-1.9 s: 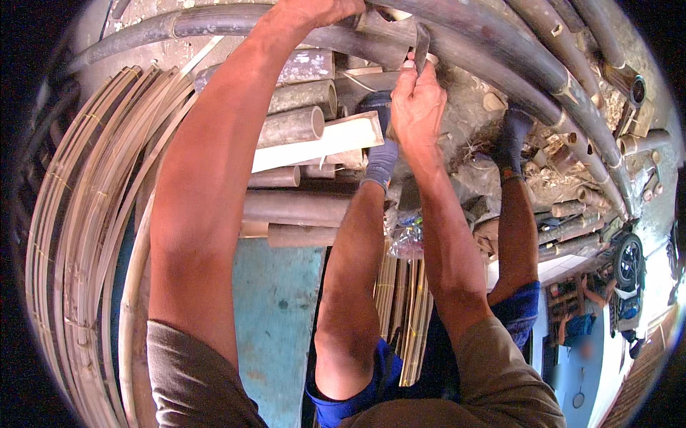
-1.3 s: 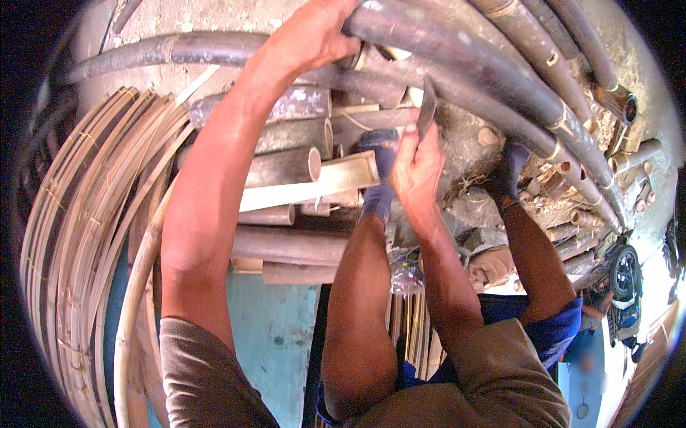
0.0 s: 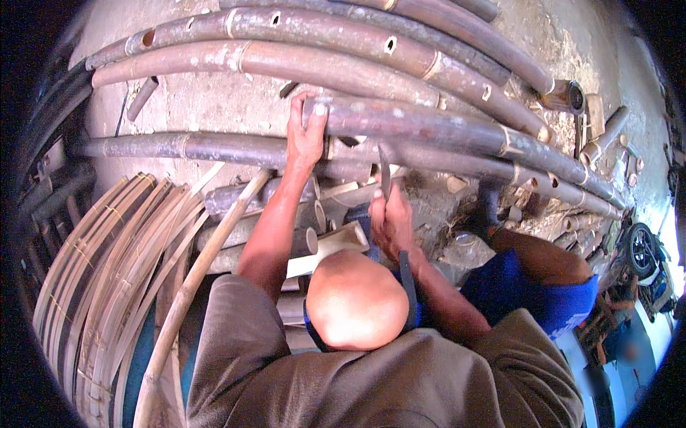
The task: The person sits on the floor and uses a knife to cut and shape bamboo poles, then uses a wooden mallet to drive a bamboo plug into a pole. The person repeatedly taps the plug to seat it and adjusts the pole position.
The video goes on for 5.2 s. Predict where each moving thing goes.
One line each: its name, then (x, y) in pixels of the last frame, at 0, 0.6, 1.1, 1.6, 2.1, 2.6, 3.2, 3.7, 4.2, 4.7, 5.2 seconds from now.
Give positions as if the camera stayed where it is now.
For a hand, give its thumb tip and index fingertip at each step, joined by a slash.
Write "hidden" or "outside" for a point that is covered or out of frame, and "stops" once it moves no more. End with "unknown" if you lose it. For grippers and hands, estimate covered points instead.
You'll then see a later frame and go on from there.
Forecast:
wooden-handled knife: (386, 184) (374, 165) (374, 162) (374, 159) (376, 162) (352, 171) (345, 157) (345, 158) (351, 159) (506, 108) (501, 19)
dark mottled bamboo pole: (477, 135) (471, 134) (472, 135) (474, 137) (475, 136) (470, 132) (466, 133) (466, 132) (465, 135) (439, 125) (467, 133)
left hand: (322, 109)/(312, 95) (322, 98)/(313, 89) (323, 95)/(314, 87) (324, 95)/(313, 87) (324, 97)/(312, 87) (317, 94)/(313, 85) (310, 95)/(313, 87) (306, 95)/(313, 85) (308, 97)/(315, 87) (289, 99)/(316, 84) (291, 100)/(299, 85)
right hand: (379, 192)/(378, 178) (368, 175)/(371, 166) (367, 172)/(371, 164) (368, 169)/(372, 159) (370, 172)/(375, 162) (347, 183)/(350, 174) (340, 168)/(344, 161) (338, 169)/(344, 166) (354, 155)/(360, 149) (507, 90)/(495, 82) outside

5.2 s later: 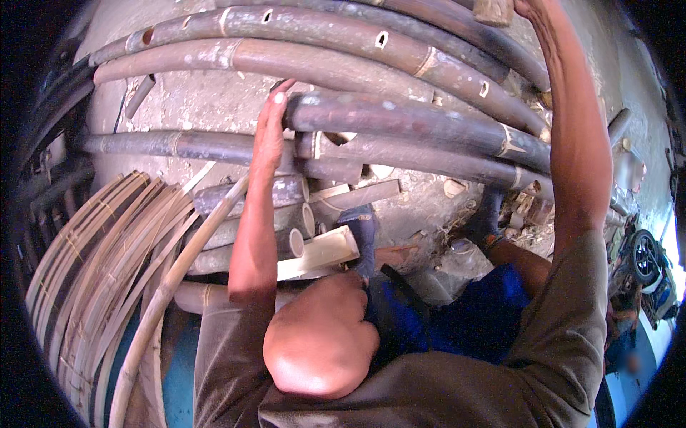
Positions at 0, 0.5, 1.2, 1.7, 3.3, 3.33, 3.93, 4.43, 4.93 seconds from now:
wooden-handled knife: (497, 9) (568, 93) (581, 296) (607, 305) (641, 291) (644, 309) hidden hidden hidden
dark mottled bamboo pole: (466, 133) (509, 147) (562, 193) (654, 273) hidden hidden hidden hidden hidden
left hand: (282, 96)/(292, 82) (332, 121)/(318, 71) (348, 248)/(336, 162) unknown
right hand: outside (555, 72)/(557, 94) (583, 282)/(577, 288) (628, 268)/(602, 269) (661, 270)/(650, 260) (667, 284)/(660, 270) unknown

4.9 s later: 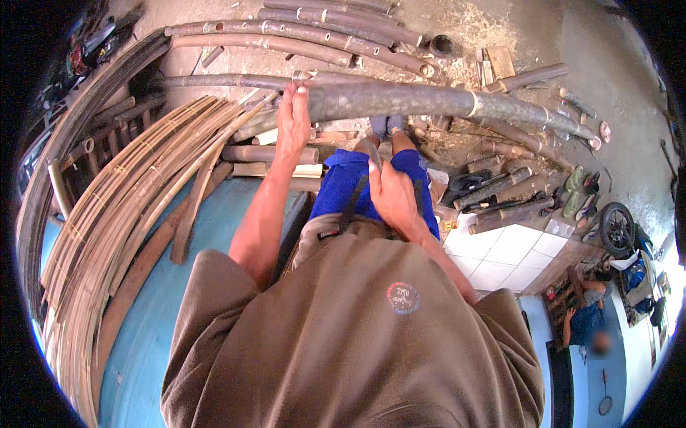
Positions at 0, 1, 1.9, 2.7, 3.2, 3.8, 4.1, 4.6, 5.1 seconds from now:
wooden-handled knife: (375, 159) (346, 141) (497, 202) (498, 186) (489, 178) hidden hidden hidden hidden
dark mottled bamboo pole: (445, 102) (440, 107) (464, 106) (427, 121) (440, 107) (460, 77) (456, 79) (440, 97) (501, 135)
left hand: (299, 94)/(307, 89) (300, 103)/(307, 96) (289, 99)/(297, 94) (272, 118)/(277, 120) (297, 101)/(298, 100) (306, 97)/(306, 91) (302, 110)/(303, 103) (310, 121)/(313, 112) (413, 103)/(397, 74)
right hand: (372, 166)/(379, 171) (342, 149)/(351, 152) (515, 191)/(507, 192) (499, 174)/(506, 173) (487, 173)/(499, 172) (489, 168)/(495, 171) (498, 125)/(491, 120) (517, 130)/(511, 113) (568, 177)/(581, 150)

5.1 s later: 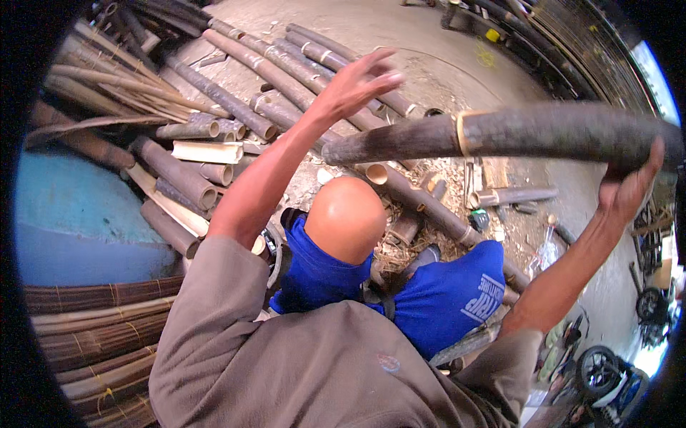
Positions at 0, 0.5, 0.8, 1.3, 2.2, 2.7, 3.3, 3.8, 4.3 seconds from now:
dark mottled bamboo pole: (547, 131) (482, 27) (487, 15) (338, 92) (315, 128) (325, 141) (307, 148) stops
long brown bamboo pole with round holes: (405, 193) (405, 193) (405, 193) (405, 193) (405, 193) (407, 163) (438, 221) (436, 217) (410, 199)
left hand: (396, 85)/(386, 51) (524, 67)/(487, 7) (516, 37)/outside (381, 87)/(369, 89) (340, 120)/(325, 128) (319, 142)/(317, 149) (292, 143)/(301, 147) (264, 130)/(290, 128) (289, 116)/(316, 116)
right hand: (655, 139)/(643, 119) (525, 114)/(539, 82) (428, 220)/(460, 181) (447, 250)/(471, 225) (448, 212)/(458, 188) (443, 209)/(453, 180) (508, 271)/(514, 288) (516, 282)/(504, 281) (534, 298)/(521, 291)

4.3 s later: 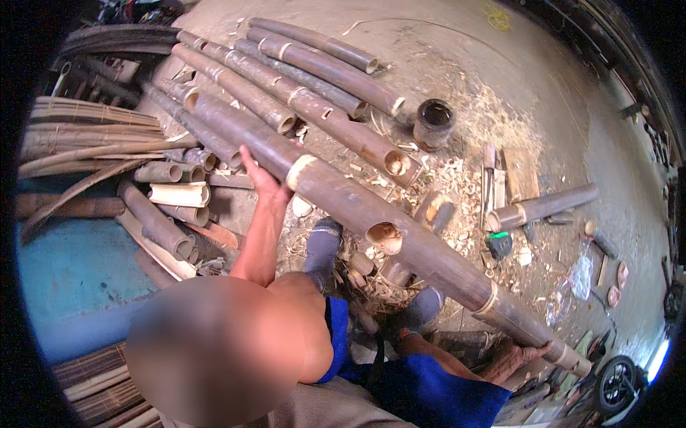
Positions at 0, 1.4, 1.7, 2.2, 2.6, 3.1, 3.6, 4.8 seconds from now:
long brown bamboo pole with round holes: (402, 238) (415, 91) (363, 87) (311, 91) (305, 94) (319, 86) (336, 93) (327, 79)
left hand: (239, 150)/(277, 137) (319, 27)/(312, 45) (299, 57)/(314, 66) (309, 79)/(334, 81) (297, 74)/(312, 76) (322, 102)/(302, 107) (367, 118)/(335, 112) (394, 151)/(414, 122)
right hand: (554, 341)/(543, 325) (568, 246)/(555, 215) (523, 204)/(508, 175) (473, 257)/(495, 237) (532, 292)/(532, 270) (493, 211)/(492, 200) (441, 166)/(445, 150) (446, 115)/(459, 127)

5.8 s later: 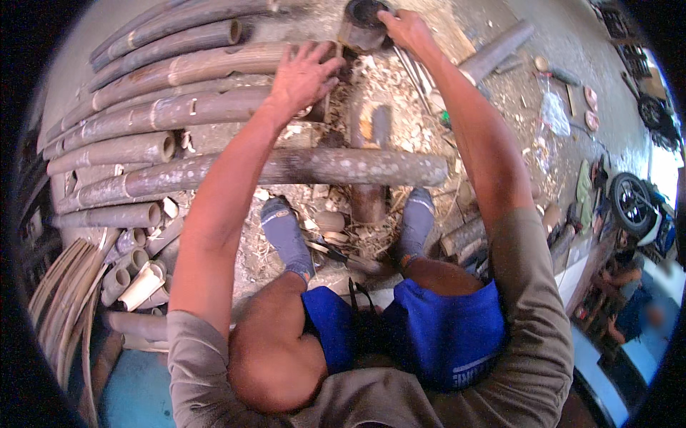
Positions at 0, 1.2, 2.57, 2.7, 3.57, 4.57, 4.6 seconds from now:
wooden-handled knife: hidden hidden (477, 233) (471, 229) (594, 375) (379, 192) (380, 191)
dark mottled bamboo pole: (220, 171) (213, 167) (192, 156) (186, 161) (210, 156) stops
left hand: (338, 83)/(343, 59) (336, 188)/(351, 144) (320, 180)/(328, 131) (316, 185)/(322, 137) (348, 180)/(355, 143) (375, 172)/(350, 144) (376, 171)/(351, 142)
right hand: (381, 14)/(394, 24) (457, 200)/(461, 191) (458, 233)/(471, 237) (456, 228)/(471, 232) (602, 369)/(611, 350) (376, 203)/(381, 205) (375, 204)/(381, 207)

